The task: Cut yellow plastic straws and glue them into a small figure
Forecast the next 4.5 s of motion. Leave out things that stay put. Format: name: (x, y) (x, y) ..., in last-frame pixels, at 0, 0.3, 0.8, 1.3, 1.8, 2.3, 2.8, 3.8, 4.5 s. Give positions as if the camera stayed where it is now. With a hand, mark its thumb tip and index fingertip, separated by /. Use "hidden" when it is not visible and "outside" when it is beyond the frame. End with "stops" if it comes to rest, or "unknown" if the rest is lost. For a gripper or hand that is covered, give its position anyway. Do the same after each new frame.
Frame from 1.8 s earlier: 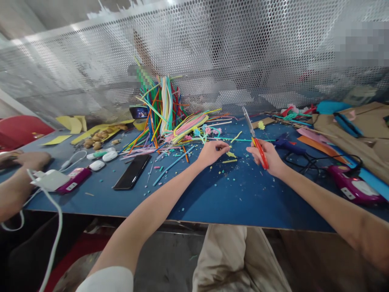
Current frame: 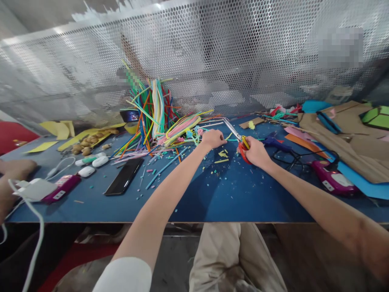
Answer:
scissors with red and yellow handles: (240, 140) (244, 138) (241, 141) (238, 144) (248, 136) (246, 139) (245, 140) (241, 152) (242, 157)
yellow plastic straw: (229, 135) (229, 127) (233, 137) (235, 142) (237, 145) (237, 146) (236, 147) (215, 128) (230, 135)
left hand: (226, 142)/(222, 142) (223, 137)/(222, 138) (229, 152)/(228, 153) (230, 160)/(229, 159) (229, 156)/(227, 158) (231, 157)/(230, 158) (231, 158)/(232, 158) (216, 144)/(218, 142) (222, 149)/(223, 151)
right hand: (240, 150)/(243, 147) (239, 147)/(243, 144) (230, 151)/(237, 148) (229, 154)/(235, 149) (234, 149)/(242, 145) (233, 151)/(240, 147) (232, 153)/(239, 149) (235, 159)/(242, 155) (237, 166)/(240, 161)

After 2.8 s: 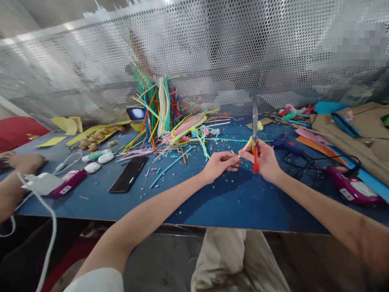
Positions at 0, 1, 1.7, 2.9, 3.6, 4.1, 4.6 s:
scissors with red and yellow handles: (255, 141) (250, 154) (252, 158) (248, 151) (252, 146) (255, 144) (259, 141)
yellow plastic straw: (246, 148) (223, 127) (240, 135) (212, 140) (212, 143) (215, 130) (233, 136)
left hand: (240, 159)/(240, 159) (224, 144)/(225, 142) (230, 150)/(231, 152) (228, 149)/(228, 150) (212, 147)/(207, 149) (210, 138)/(208, 135) (226, 146)/(226, 145)
right hand: (241, 154)/(249, 150) (243, 161)/(250, 156) (246, 168)/(249, 163) (241, 158)/(249, 158) (244, 151)/(250, 152) unknown

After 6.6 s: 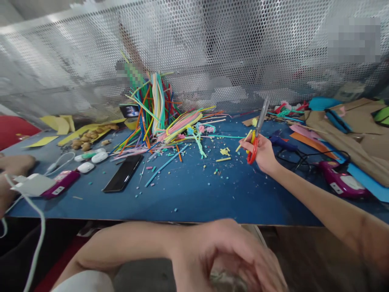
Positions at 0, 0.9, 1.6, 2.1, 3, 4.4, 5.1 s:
scissors with red and yellow handles: (257, 135) (254, 135) (251, 138) (252, 139) (244, 144) (253, 138) (249, 139)
yellow plastic straw: (244, 141) (242, 142) (239, 144) (235, 147) stops
right hand: (242, 143)/(248, 142) (241, 144)/(247, 142) (238, 147)/(244, 145) (236, 150)/(242, 147) (234, 153)/(240, 148) (238, 148)/(244, 143) (237, 149)/(243, 145)

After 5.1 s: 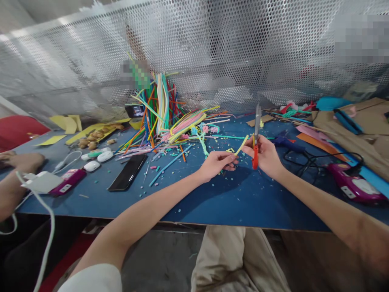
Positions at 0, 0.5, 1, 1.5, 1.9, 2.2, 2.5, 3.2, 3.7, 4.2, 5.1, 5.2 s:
scissors with red and yellow handles: (256, 140) (247, 153) (246, 162) (243, 162) (244, 163) (244, 163) (243, 163) (243, 162) (246, 148) (248, 142) (257, 146) (257, 146)
yellow plastic straw: (241, 146) (224, 130) (236, 136) (233, 136) (234, 136) (233, 136) (232, 135) hidden hidden hidden hidden hidden
left hand: (237, 157)/(238, 158) (219, 140)/(221, 141) (227, 148)/(228, 150) (226, 148)/(227, 152) (227, 149)/(227, 153) (227, 148)/(227, 152) (226, 148)/(226, 152) (226, 147)/(227, 151) (224, 145)/(225, 147) (223, 149)/(225, 148) (192, 140)/(193, 137) (193, 141)/(194, 137)
right hand: (243, 149)/(249, 146) (239, 159)/(247, 155) (237, 169)/(242, 163) (243, 169)/(244, 163) (241, 170)/(243, 165) (242, 170)/(243, 165) (241, 169)/(244, 165) (242, 167)/(245, 164) (243, 156)/(245, 153) (248, 149)/(252, 141) (234, 155)/(233, 154) (229, 153)/(229, 153)

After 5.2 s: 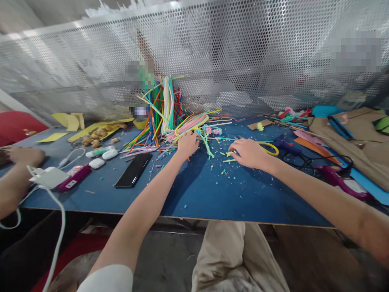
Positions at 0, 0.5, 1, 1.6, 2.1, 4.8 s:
left hand: (197, 141)/(198, 138) (187, 138)/(194, 132) (194, 140)/(203, 136) (216, 144)/(219, 144) (189, 132)/(186, 132) (194, 146)/(196, 145)
right hand: (232, 153)/(231, 153) (221, 154)/(223, 154) (244, 146)/(240, 147) (261, 143)/(261, 142) (252, 148)/(250, 149) (273, 201)/(268, 197)

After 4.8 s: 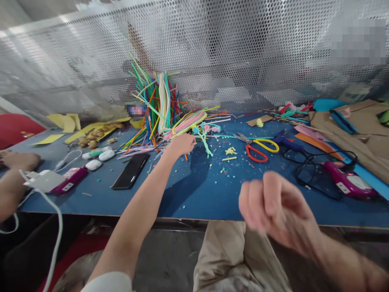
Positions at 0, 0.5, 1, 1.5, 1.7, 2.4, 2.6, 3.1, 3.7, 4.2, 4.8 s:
scissors with red and yellow handles: (254, 144) (254, 144) (254, 144) (254, 144) (254, 144) (254, 144) (254, 144) (254, 144) (254, 144) (252, 145) (259, 128)
yellow plastic straw: hidden (221, 142) (227, 142) (228, 140) (231, 142) (235, 145) (238, 143) (236, 143) (235, 144) (228, 139) (232, 140)
left hand: (192, 144)/(194, 144) (220, 137)/(218, 139) (226, 140)/(225, 141) (232, 145)/(231, 150) (235, 148)/(233, 152) (237, 158)/(236, 156) (234, 151)/(235, 152) (234, 150)/(236, 152) (235, 153)/(236, 153) (229, 146)/(229, 144) (232, 148)/(232, 148)
right hand: (274, 207)/(269, 201) (235, 140)/(235, 140) (230, 150)/(230, 150) (234, 147)/(237, 147) (236, 143)/(234, 144) (235, 146)/(235, 149) (239, 142)/(238, 144) (236, 145)/(236, 147) (235, 146)/(235, 148) (257, 151)/(258, 142) (243, 141)/(250, 142)

